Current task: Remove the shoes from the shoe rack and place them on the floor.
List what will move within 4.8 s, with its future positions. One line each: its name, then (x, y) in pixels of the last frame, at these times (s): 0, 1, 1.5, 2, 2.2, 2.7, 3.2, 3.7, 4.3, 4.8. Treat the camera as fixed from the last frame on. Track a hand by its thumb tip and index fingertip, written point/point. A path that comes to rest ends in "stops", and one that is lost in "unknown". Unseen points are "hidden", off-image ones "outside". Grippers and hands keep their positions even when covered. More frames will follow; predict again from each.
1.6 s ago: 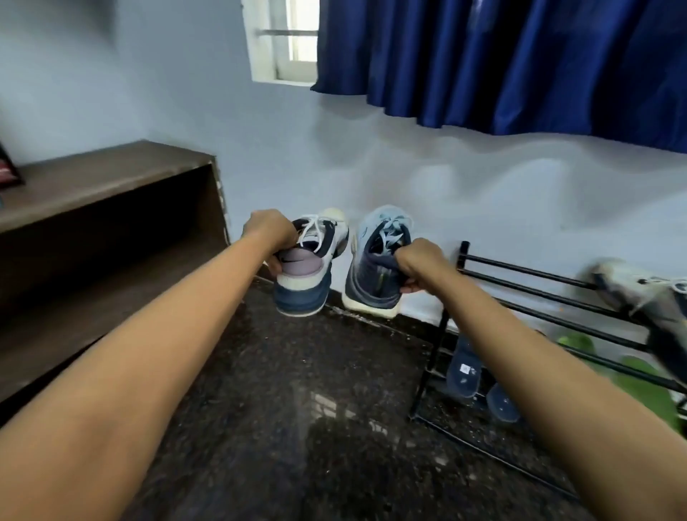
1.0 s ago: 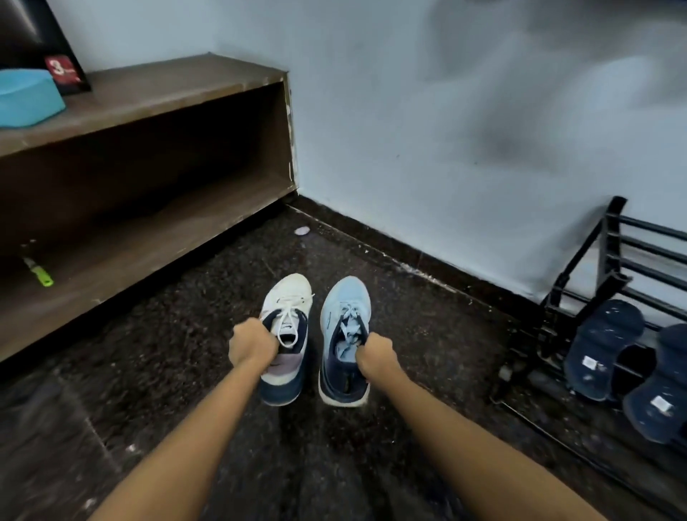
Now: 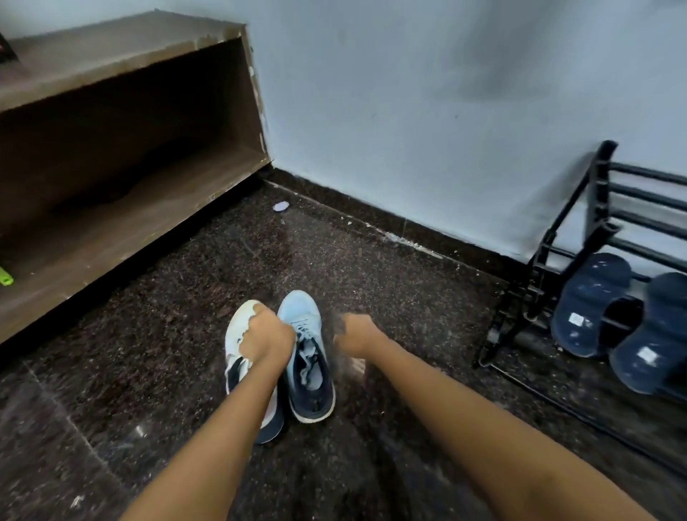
white and navy sneaker: outside outside outside outside outside (588, 62) (392, 142) (359, 256) (361, 323) (356, 328)
light blue sneaker with green accent: hidden outside outside outside outside outside (533, 142) (418, 259) (406, 318) (402, 325)
left hand: (277, 326)/(260, 313) outside outside outside outside outside/(686, 29) (423, 172)/(406, 136) (372, 291)/(360, 270) (371, 363)/(367, 347) (377, 375)/(363, 352)
right hand: (336, 334)/(344, 333) outside outside outside outside outside (594, 152)/(580, 121) (445, 271)/(436, 258) (426, 343)/(414, 328) (419, 360)/(413, 349)

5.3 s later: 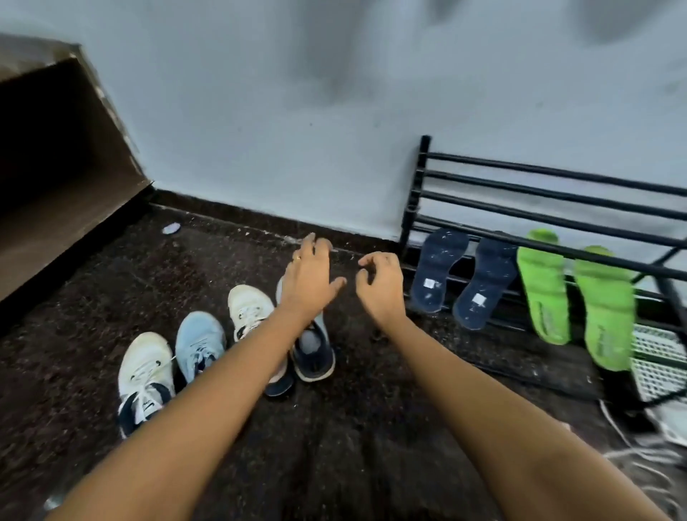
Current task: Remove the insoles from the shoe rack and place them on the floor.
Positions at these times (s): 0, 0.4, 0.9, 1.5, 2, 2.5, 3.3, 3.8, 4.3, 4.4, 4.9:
dark blue insole: (437, 269) (437, 269) (448, 268) (445, 302) (414, 429) (388, 439) outside stops
dark blue insole: (486, 281) (486, 281) (491, 283) (496, 321) (446, 455) (446, 453) (552, 499) stops
green insole: (544, 286) (544, 286) (544, 286) (544, 286) (544, 286) (544, 286) (553, 286) (540, 314) (489, 413) (483, 422) (462, 435)
green insole: (606, 307) (606, 307) (606, 307) (606, 307) (606, 307) (606, 307) (623, 313) (618, 350) (528, 456) (525, 463) (516, 463)
left hand: (343, 278)/(326, 247) (433, 283)/(423, 275) (429, 299)/(405, 295) (424, 335)/(422, 322) (379, 478)/(376, 463) (366, 496)/(333, 485) (555, 327)/(529, 326) (529, 371)/(523, 358) (477, 493)/(471, 469) (469, 499)/(464, 478) (457, 503)/(453, 492)
right hand: (363, 273)/(359, 266) (467, 280)/(467, 283) (491, 317)/(508, 318) (484, 361)/(493, 353) (445, 506)/(452, 493) (443, 496)/(451, 498) (621, 344)/(626, 361) (615, 411)/(622, 402) outside/(532, 517) outside outside

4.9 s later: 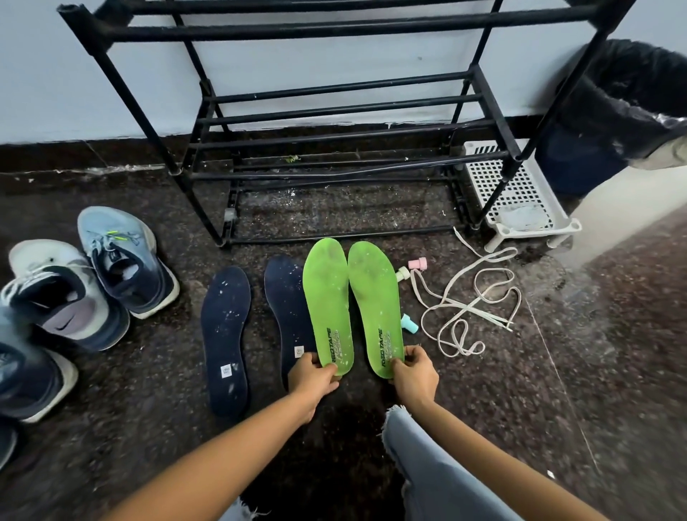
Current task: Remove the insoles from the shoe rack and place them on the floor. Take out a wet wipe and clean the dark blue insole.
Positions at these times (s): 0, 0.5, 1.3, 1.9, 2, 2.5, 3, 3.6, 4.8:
green insole: (377, 308) (375, 308) (386, 297) stops
white plastic basket: (515, 191) (515, 191) (515, 191) (518, 190) (516, 190) (525, 210) (535, 261) stops
white wet wipe: hidden hidden hidden hidden hidden hidden hidden (531, 299) (564, 283)
left hand: (331, 366)/(327, 359) (329, 353)/(317, 355) (420, 251)/(418, 247) (498, 242)/(496, 242) (495, 246)/(495, 246) (498, 270)/(498, 270) (506, 295)/(506, 294) (504, 293)/(505, 289) (572, 266)/(551, 283)
right hand: (396, 361)/(396, 357) (390, 358)/(399, 359) (470, 263)/(468, 257) (537, 226)/(541, 233) (531, 223)/(544, 235) (542, 256)/(548, 254) (543, 313)/(546, 321) (548, 305)/(555, 306) (572, 285)/(570, 293)

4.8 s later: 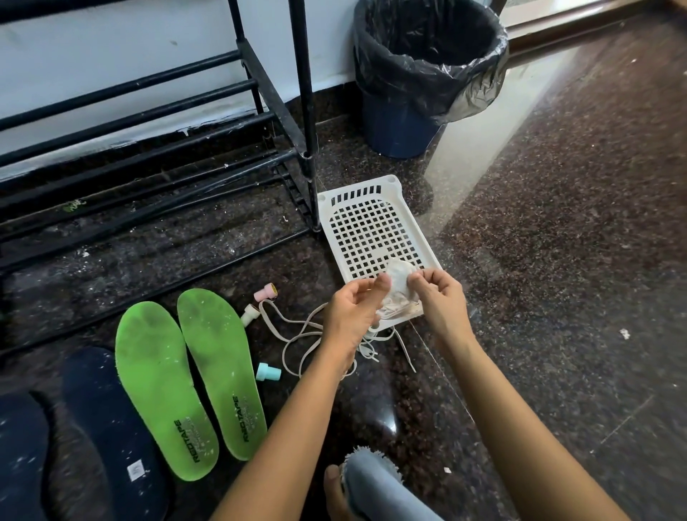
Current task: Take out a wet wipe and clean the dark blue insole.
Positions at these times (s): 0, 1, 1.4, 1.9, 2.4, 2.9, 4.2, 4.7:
dark blue insole: (21, 457) (21, 457) (21, 457) (21, 457) (21, 457) (21, 457) (42, 485) (36, 478)
white wet wipe: (398, 281) (330, 283) (306, 299) (293, 297) (201, 336) (94, 400) (125, 472) (124, 475)
left hand: (392, 268)/(386, 285) (314, 288)/(314, 276) (299, 291)/(297, 286) (275, 293)/(275, 292) (173, 323)/(171, 332) (89, 415)/(81, 388) outside outside/(13, 517)
right hand: (410, 277)/(409, 287) (338, 284)/(348, 278) (302, 301)/(313, 300) (303, 291)/(310, 296) (220, 336)/(234, 315) (110, 385)/(104, 386) (115, 471)/(128, 423) (112, 475)/(139, 431)

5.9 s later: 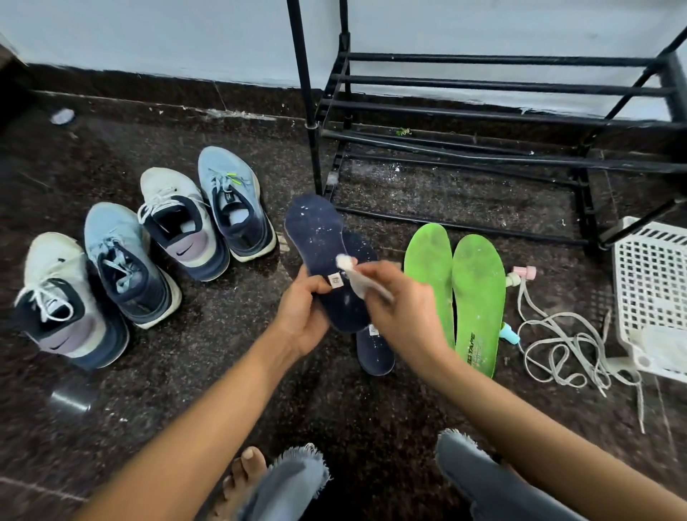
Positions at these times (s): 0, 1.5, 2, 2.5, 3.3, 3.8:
dark blue insole: (325, 258) (324, 259) (321, 254) (366, 250) (367, 247) (354, 242)
white wet wipe: (359, 277) (352, 328) (373, 314) (363, 301) (367, 296) (350, 320)
left hand: (330, 291)/(338, 253) (304, 258)/(360, 257) (297, 246)/(359, 250) (332, 238)/(409, 255) (338, 241)/(410, 254) (323, 245)/(394, 249)
right hand: (372, 293)/(354, 270) (370, 339)/(347, 330) (392, 324)/(372, 312) (373, 311)/(363, 297) (379, 304)/(367, 291) (367, 323)/(353, 315)

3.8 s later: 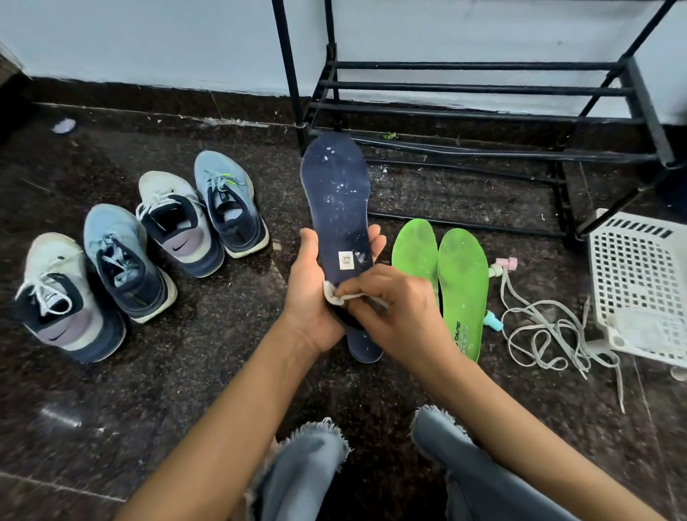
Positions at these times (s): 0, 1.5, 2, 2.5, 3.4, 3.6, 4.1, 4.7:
dark blue insole: (338, 226) (323, 207) (336, 222) (327, 210) (332, 194) (330, 184) (331, 67) outside
white wet wipe: (334, 293) (339, 292) (349, 271) (336, 278) (340, 246) (342, 242) (342, 164) outside
left hand: (309, 228)/(374, 231) (294, 213)/(357, 205) (307, 216)/(374, 213) (299, 215)/(370, 209) (300, 191)/(374, 193) (296, 182)/(375, 184) (282, 68)/(395, 66) outside
right hand: (349, 296)/(337, 289) (355, 296)/(342, 289) (362, 275)/(352, 268) (353, 285)/(339, 278) (358, 249)/(347, 244) (361, 240)/(350, 236) (369, 168)/(354, 158) outside

